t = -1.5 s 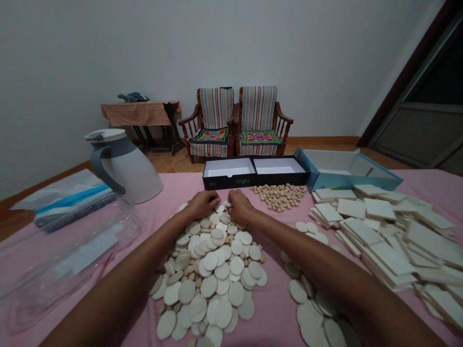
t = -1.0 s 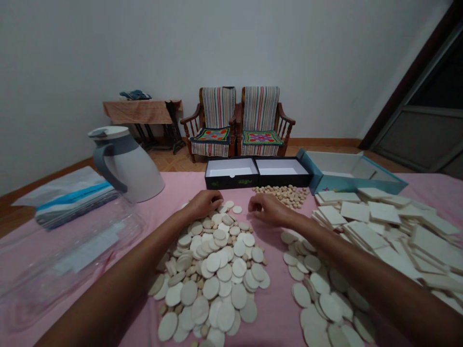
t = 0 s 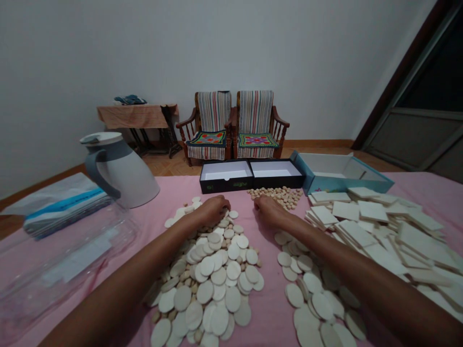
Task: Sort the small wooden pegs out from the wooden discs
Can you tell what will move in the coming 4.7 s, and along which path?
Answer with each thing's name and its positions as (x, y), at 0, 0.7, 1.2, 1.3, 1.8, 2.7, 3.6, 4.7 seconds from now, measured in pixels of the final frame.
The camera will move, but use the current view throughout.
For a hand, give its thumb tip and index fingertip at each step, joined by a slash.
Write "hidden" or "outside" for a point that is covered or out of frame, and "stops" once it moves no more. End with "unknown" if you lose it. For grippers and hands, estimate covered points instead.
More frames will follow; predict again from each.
small pale wooden disc: (234, 214) (234, 214) (234, 214) (234, 214) (238, 220) hidden hidden (255, 205)
left hand: (222, 212)/(229, 212) (220, 212)/(227, 207) (213, 256)/(222, 249) (215, 261)/(223, 255) stops
right hand: (260, 208)/(256, 206) (255, 223)/(250, 216) (269, 228)/(258, 225) (253, 224)/(241, 221) (242, 224)/(237, 218) (250, 249)/(238, 246) (243, 232)/(237, 231) (307, 258)/(295, 246)

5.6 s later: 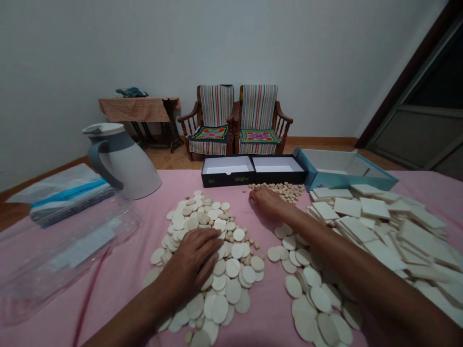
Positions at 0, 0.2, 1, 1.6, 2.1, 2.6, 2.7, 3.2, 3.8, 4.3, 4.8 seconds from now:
small pale wooden disc: (252, 200) (257, 202) (274, 257) hidden hidden hidden hidden hidden hidden hidden hidden
small wooden peg: hidden hidden (258, 245) (258, 216) hidden hidden hidden hidden hidden hidden hidden
small wooden peg: hidden hidden hidden hidden hidden hidden (259, 239) (262, 204) hidden hidden hidden
right hand: (254, 199)/(253, 202) (256, 203)/(256, 203) (274, 245)/(264, 242) (262, 222)/(257, 220) (257, 243)/(251, 240) (270, 226)/(263, 224) (269, 243)/(264, 245) (268, 214)/(260, 205) (256, 235)/(248, 234) (257, 239)/(248, 237) (253, 242)/(245, 240)

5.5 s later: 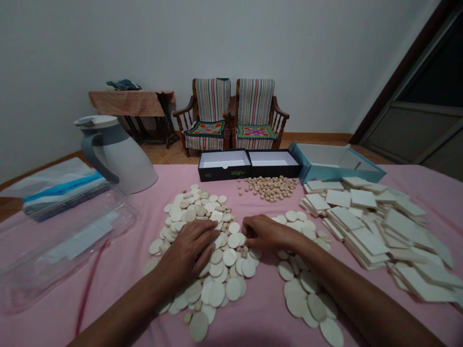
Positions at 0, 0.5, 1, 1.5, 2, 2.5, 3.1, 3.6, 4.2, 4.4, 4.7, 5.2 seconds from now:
round pale wooden disc: (256, 253) (256, 253) (269, 247) hidden hidden hidden hidden hidden hidden hidden hidden hidden
small wooden peg: hidden hidden hidden (244, 238) (257, 198) hidden hidden hidden hidden hidden hidden hidden
right hand: (251, 243)/(248, 240) (258, 221)/(253, 219) (277, 255)/(266, 249) (250, 241)/(244, 237) (261, 212)/(254, 206) (248, 248)/(247, 244) (238, 248)/(231, 241) (253, 243)/(241, 235) (243, 245)/(234, 240) (244, 247)/(233, 239) (252, 238)/(242, 232) (251, 243)/(244, 237)

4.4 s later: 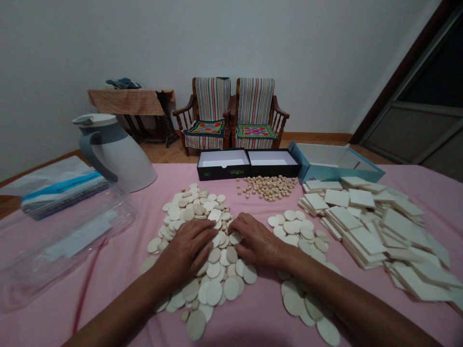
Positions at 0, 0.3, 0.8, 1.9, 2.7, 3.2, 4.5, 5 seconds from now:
small pale wooden disc: hidden (233, 224) (233, 224) (233, 224) (235, 228) (267, 236) hidden hidden
small wooden peg: hidden hidden (241, 238) (250, 227) hidden hidden hidden hidden
small wooden peg: hidden hidden hidden hidden hidden hidden (233, 228) (257, 209)
right hand: (242, 246)/(231, 238) (250, 237)/(240, 231) (249, 242)/(242, 236) (255, 232)/(249, 230) (243, 236)/(231, 234) (268, 225)/(272, 234) (241, 232)/(235, 235) (259, 212)/(256, 210)

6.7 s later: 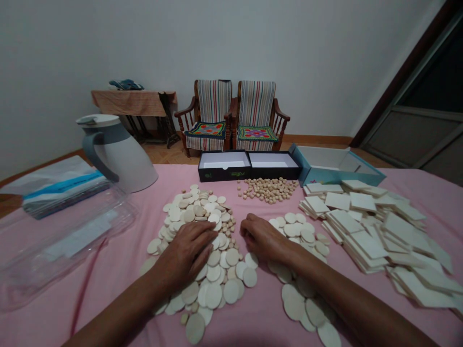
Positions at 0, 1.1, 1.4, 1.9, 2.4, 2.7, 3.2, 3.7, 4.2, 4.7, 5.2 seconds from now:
small pale wooden disc: hidden hidden hidden hidden hidden (229, 202) (276, 223) hidden hidden hidden hidden
small wooden peg: hidden hidden hidden (235, 209) (235, 195) hidden hidden hidden hidden hidden hidden
small wooden peg: hidden hidden hidden hidden hidden hidden hidden hidden hidden (218, 195) (237, 192)
left hand: (210, 246)/(220, 235) (211, 245)/(221, 235) (214, 239)/(223, 229) (219, 228)/(225, 220) (218, 230)/(224, 221) (218, 230)/(224, 222) (211, 208)/(214, 202) (205, 186)/(202, 189) (208, 196)/(206, 197) (220, 192)/(217, 200) (237, 191)/(241, 194)
right hand: (251, 235)/(244, 238) (240, 233)/(230, 229) (252, 223)/(246, 225) (241, 214)/(235, 213) (236, 197)/(234, 195) (235, 202)/(229, 200) (278, 211)/(276, 220) (274, 221)/(273, 229) (271, 227)/(268, 232) (271, 227)/(266, 231) (284, 211)/(279, 214)

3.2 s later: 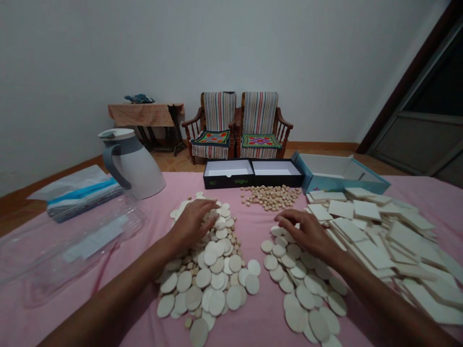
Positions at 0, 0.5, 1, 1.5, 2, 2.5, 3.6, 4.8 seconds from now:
small wooden peg: hidden hidden hidden (223, 202) (241, 199) hidden hidden hidden
left hand: (216, 214)/(219, 209) (211, 193)/(207, 196) (213, 203)/(211, 204) (225, 199)/(221, 206) (241, 198)/(245, 201) (240, 221)/(240, 225) (220, 199)/(219, 199) (226, 212)/(224, 216)
right hand: (279, 218)/(278, 227) (277, 228)/(275, 236) (273, 233)/(271, 239) (273, 233)/(269, 238) (287, 218)/(282, 221) (288, 218)/(284, 221) (286, 221)/(281, 225) (285, 223)/(281, 227)

